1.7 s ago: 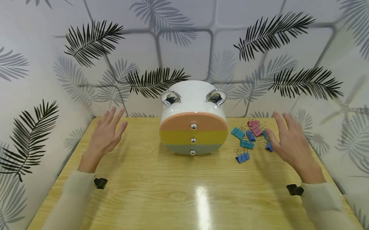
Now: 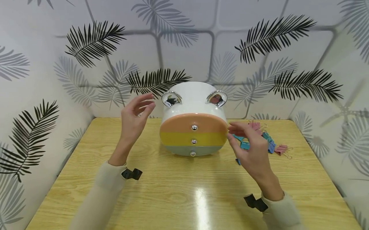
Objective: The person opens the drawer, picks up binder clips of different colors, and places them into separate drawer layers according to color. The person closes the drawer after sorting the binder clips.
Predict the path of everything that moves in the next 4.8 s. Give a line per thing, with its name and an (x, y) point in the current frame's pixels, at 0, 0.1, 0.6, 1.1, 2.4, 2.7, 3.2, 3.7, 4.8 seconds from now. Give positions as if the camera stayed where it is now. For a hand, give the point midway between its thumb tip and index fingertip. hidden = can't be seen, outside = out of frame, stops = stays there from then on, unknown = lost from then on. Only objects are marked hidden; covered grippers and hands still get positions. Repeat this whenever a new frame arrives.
orange drawer with silver knob: (194, 123) (194, 123) (194, 123) (194, 123) (194, 123) (194, 123) (194, 125) (194, 129) (194, 139)
left hand: (156, 101) (159, 100) (167, 96) stops
right hand: (226, 129) (222, 130) (206, 130) (197, 130) (194, 128) (194, 128) (194, 131) (194, 139) (195, 155)

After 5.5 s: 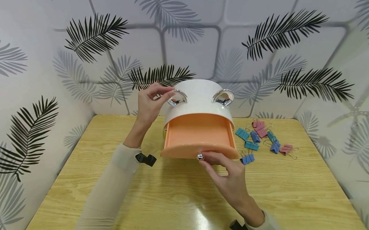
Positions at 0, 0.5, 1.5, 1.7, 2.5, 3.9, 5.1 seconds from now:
pink binder clip: (287, 149) (287, 149) hidden hidden hidden (287, 149) (281, 143)
right hand: (201, 156) (208, 156) (256, 143) (259, 142) (275, 138) (280, 145) (274, 140)

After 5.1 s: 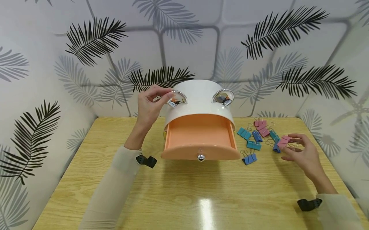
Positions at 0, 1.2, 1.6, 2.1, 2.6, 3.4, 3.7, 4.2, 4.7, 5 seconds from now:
pink binder clip: (283, 142) (276, 136) (274, 134) (263, 134) (252, 136) (227, 134) (218, 134) (200, 136) (192, 136) (188, 140)
right hand: (277, 140) (272, 135) (271, 134) (265, 134) (255, 134) (233, 133) (225, 133) (206, 132) (198, 133) (199, 131)

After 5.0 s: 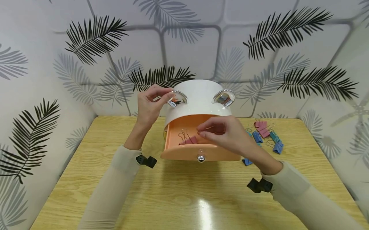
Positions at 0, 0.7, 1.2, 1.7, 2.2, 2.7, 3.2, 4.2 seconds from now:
right hand: (199, 132) (210, 133) (225, 134) (243, 132) (256, 129) (261, 128) stops

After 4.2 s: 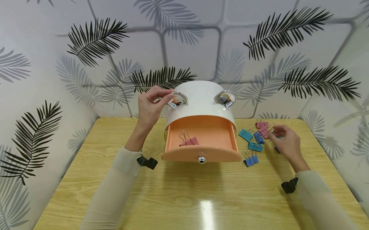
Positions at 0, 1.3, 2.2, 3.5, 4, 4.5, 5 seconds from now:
pink binder clip: (265, 132) (265, 131) (268, 128) (261, 129) (256, 131) (247, 133) (234, 135)
right hand: (265, 129) (261, 131) (264, 129) (260, 129) (256, 130) (250, 130) (238, 132)

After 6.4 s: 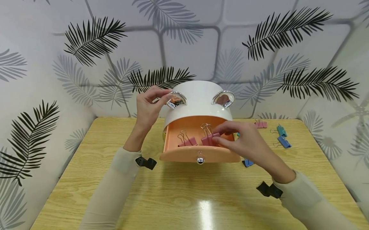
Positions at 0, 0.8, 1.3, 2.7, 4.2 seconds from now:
pink binder clip: (210, 139) (200, 135) stops
right hand: (212, 136) (204, 132) (205, 132) (244, 136) (261, 126)

